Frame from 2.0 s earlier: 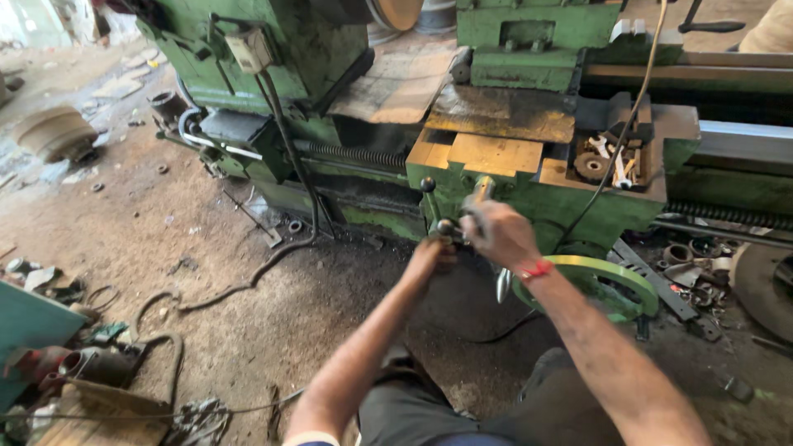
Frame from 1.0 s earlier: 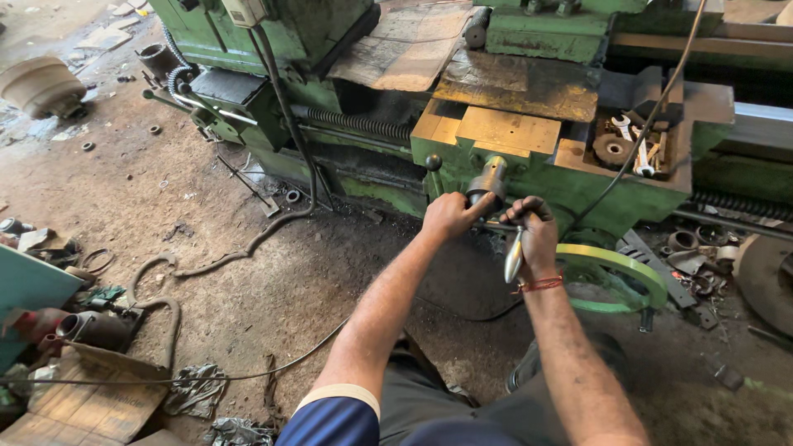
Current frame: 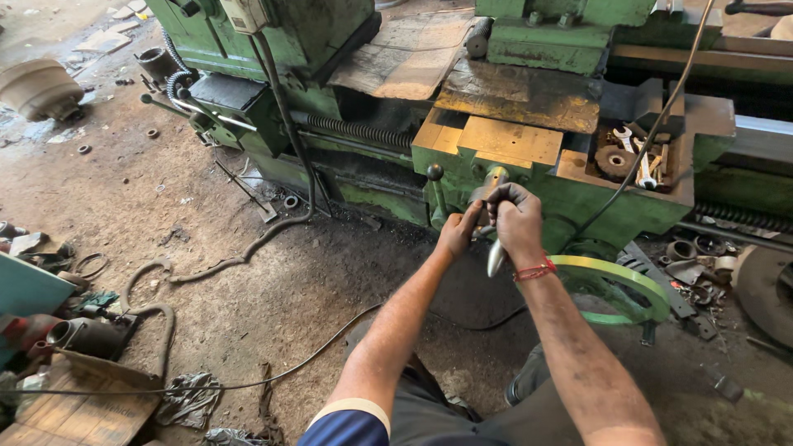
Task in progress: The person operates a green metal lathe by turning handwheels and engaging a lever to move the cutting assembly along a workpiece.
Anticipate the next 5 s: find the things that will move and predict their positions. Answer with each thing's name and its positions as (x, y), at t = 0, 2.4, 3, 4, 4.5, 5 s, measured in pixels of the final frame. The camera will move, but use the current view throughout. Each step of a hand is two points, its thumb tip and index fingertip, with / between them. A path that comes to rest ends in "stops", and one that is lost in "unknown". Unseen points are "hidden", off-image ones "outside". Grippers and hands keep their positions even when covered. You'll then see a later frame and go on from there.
chrome cross-slide crank handle: (487, 219) (467, 218) (467, 232) (478, 232) stops
left hand: (477, 205)/(475, 233) (489, 231)/(481, 226) (465, 243)/(469, 244) (451, 241)/(458, 218) (462, 243)/(459, 219) (465, 247)/(459, 223)
right hand: (501, 204)/(490, 201) (471, 230)/(473, 225) (475, 243)/(485, 231) (475, 244)/(473, 225) stops

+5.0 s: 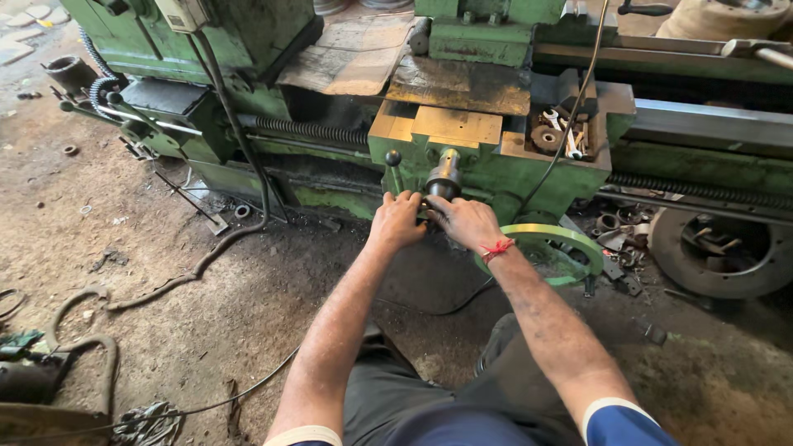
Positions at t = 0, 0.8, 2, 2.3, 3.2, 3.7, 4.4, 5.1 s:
chrome cross-slide crank handle: (434, 208) (433, 208) (433, 208) (432, 210) (438, 221) (440, 223) (442, 219) (450, 216)
left hand: (424, 226)/(416, 204) (425, 225)/(415, 206) (435, 231)/(425, 216) (437, 231)/(429, 210) (454, 234)/(451, 221) (457, 231)/(455, 224) (465, 226)/(474, 219) (464, 214)/(487, 205)
right hand: (430, 215)/(432, 200) (427, 211)/(442, 186) (424, 207)/(436, 190) (419, 208)/(433, 190) (415, 191)/(424, 192) (407, 192)/(414, 196) (385, 209)/(396, 205) (397, 220)/(400, 215)

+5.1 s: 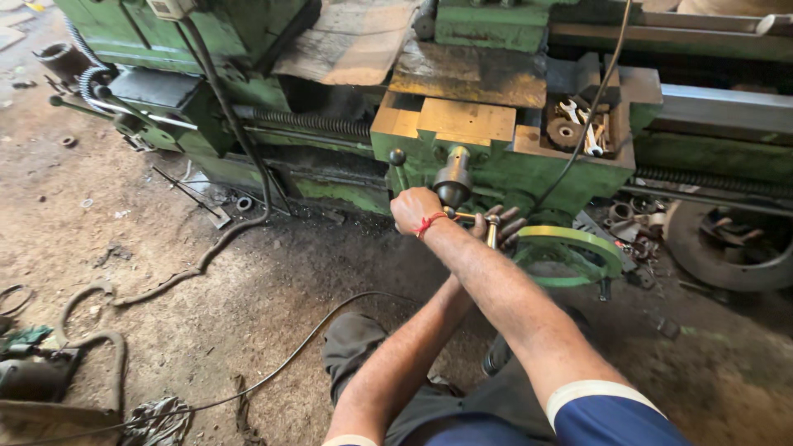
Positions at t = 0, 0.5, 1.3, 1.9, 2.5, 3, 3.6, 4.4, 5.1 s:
chrome cross-slide crank handle: (461, 216) (458, 213) (448, 215) (456, 214) (451, 212) (454, 210) (444, 207) stops
left hand: (476, 214)/(500, 204) (481, 221)/(506, 224) (503, 208)/(468, 198) (489, 216)/(480, 212) (473, 201)/(464, 179) (457, 199)/(448, 200) (438, 200)/(441, 201) (421, 207)/(439, 198) (432, 225)/(429, 206)
right hand: (404, 220)/(407, 215) (405, 232)/(409, 219) (414, 221)/(417, 224) (418, 230)/(421, 231) (408, 224)/(413, 224) (444, 238)/(447, 228) (447, 213)/(447, 229) (441, 217)/(467, 227) (445, 216)/(468, 219)

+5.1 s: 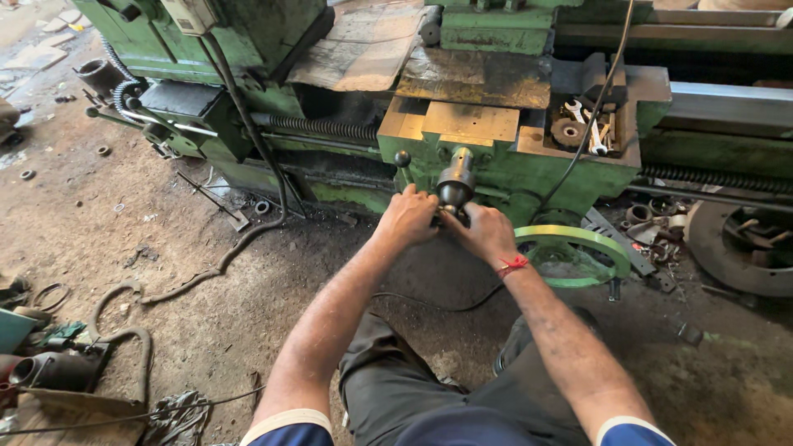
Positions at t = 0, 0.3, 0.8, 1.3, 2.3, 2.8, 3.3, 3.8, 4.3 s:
chrome cross-slide crank handle: (446, 212) (444, 214) (446, 215) (446, 216) (448, 223) (452, 227) (455, 222) (458, 214) (465, 222)
left hand: (432, 227)/(429, 208) (437, 229)/(426, 213) (440, 231)/(433, 216) (448, 232)/(440, 222) (457, 233)/(454, 224) (467, 237)/(469, 229) (485, 238)/(485, 229) (445, 204)/(431, 194) (472, 206)/(439, 210)
right hand: (442, 217)/(466, 220) (451, 208)/(470, 207) (451, 205)/(469, 206) (448, 203)/(464, 201) (436, 199)/(441, 192) (433, 198)/(432, 197) (419, 202)/(418, 196) (472, 209)/(465, 221) (470, 227)/(470, 233)

